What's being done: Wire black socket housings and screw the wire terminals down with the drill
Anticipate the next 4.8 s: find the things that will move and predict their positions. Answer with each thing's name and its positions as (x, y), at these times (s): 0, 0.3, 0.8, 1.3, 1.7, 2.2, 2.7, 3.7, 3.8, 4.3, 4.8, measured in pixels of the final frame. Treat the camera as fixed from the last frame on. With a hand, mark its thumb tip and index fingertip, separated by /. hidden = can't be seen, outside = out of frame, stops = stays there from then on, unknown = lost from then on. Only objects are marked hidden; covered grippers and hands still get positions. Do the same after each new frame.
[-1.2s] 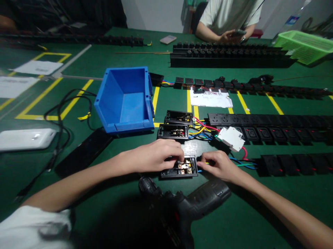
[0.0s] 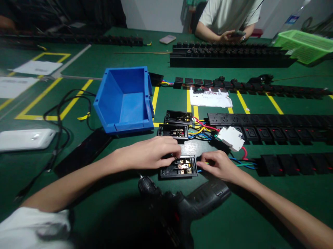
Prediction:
black socket housing with brass terminals: (178, 167) (178, 168) (179, 168) (180, 169) (180, 167) (178, 165) (178, 163) (177, 162) (178, 161) (178, 160) (185, 160)
green wire with yellow sleeve: (207, 163) (207, 163) (207, 163) (206, 163) (205, 163) (201, 161) (201, 159) (201, 160) (201, 160) (202, 160) (205, 160)
left hand: (174, 159)/(178, 161) (179, 166)/(181, 167) (194, 169)/(192, 169) (194, 163)/(199, 162) (190, 163)/(198, 162) (188, 160)/(196, 157) (180, 164)/(175, 165) (186, 167)/(181, 169) (184, 163)/(180, 166) (182, 164)/(176, 166) (187, 165)/(187, 165)
right hand: (197, 164)/(205, 168) (197, 164)/(205, 168) (198, 164)/(206, 167) (199, 164)/(201, 167) (201, 165)/(200, 167) (202, 162)/(202, 165) (203, 160)/(204, 164) (200, 162)/(199, 164) (200, 162)/(199, 164) (201, 162)/(200, 164) (203, 162)/(203, 165)

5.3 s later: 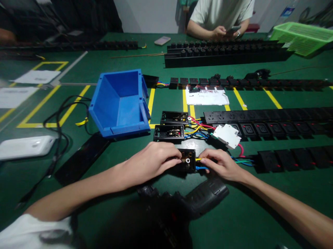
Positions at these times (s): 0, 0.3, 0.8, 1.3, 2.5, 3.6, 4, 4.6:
left hand: (182, 162)/(183, 161) (185, 165)/(191, 161) (188, 164)/(184, 164) (189, 162)/(186, 163) (178, 175)/(187, 162) (178, 173)/(183, 162) stops

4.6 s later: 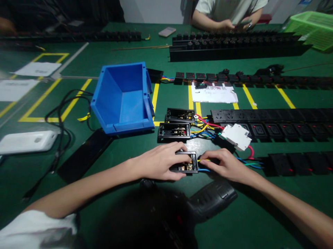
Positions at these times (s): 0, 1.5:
right hand: (202, 163)/(200, 166) (194, 226)/(176, 206)

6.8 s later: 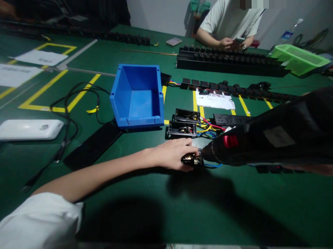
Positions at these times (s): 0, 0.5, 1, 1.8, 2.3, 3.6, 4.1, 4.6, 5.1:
black cordless drill: hidden hidden (225, 227) (190, 198) (189, 196) (191, 193) stops
white circuit breaker with red wires: hidden (236, 137) (236, 137) (236, 137) (236, 137) (241, 139) (235, 146) (238, 149) (245, 146)
left hand: (192, 169)/(196, 157) (192, 170)/(195, 157) (193, 170)/(201, 150) (192, 169)/(200, 148) stops

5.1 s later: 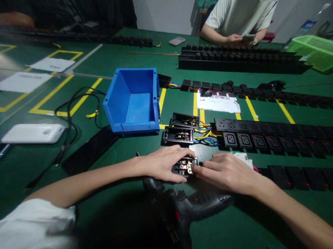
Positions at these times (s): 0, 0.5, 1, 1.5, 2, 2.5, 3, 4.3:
left hand: (185, 182)/(194, 158) (185, 181)/(194, 157) (186, 181)/(194, 158) (185, 181)/(193, 158) (185, 181)/(193, 158) (185, 181)/(194, 158) (187, 181)/(194, 159) (167, 125)/(154, 127)

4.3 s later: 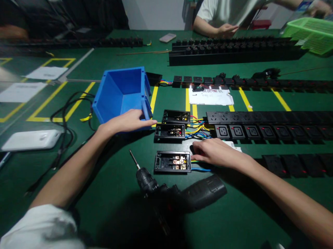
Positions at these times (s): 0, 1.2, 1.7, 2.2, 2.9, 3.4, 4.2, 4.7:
left hand: (157, 122)/(145, 125) (143, 123)/(144, 120) (140, 121)/(140, 117) (173, 152)/(175, 151) (176, 154)/(178, 155) (175, 155)/(179, 155) (175, 156)/(176, 158) (175, 154)/(177, 154)

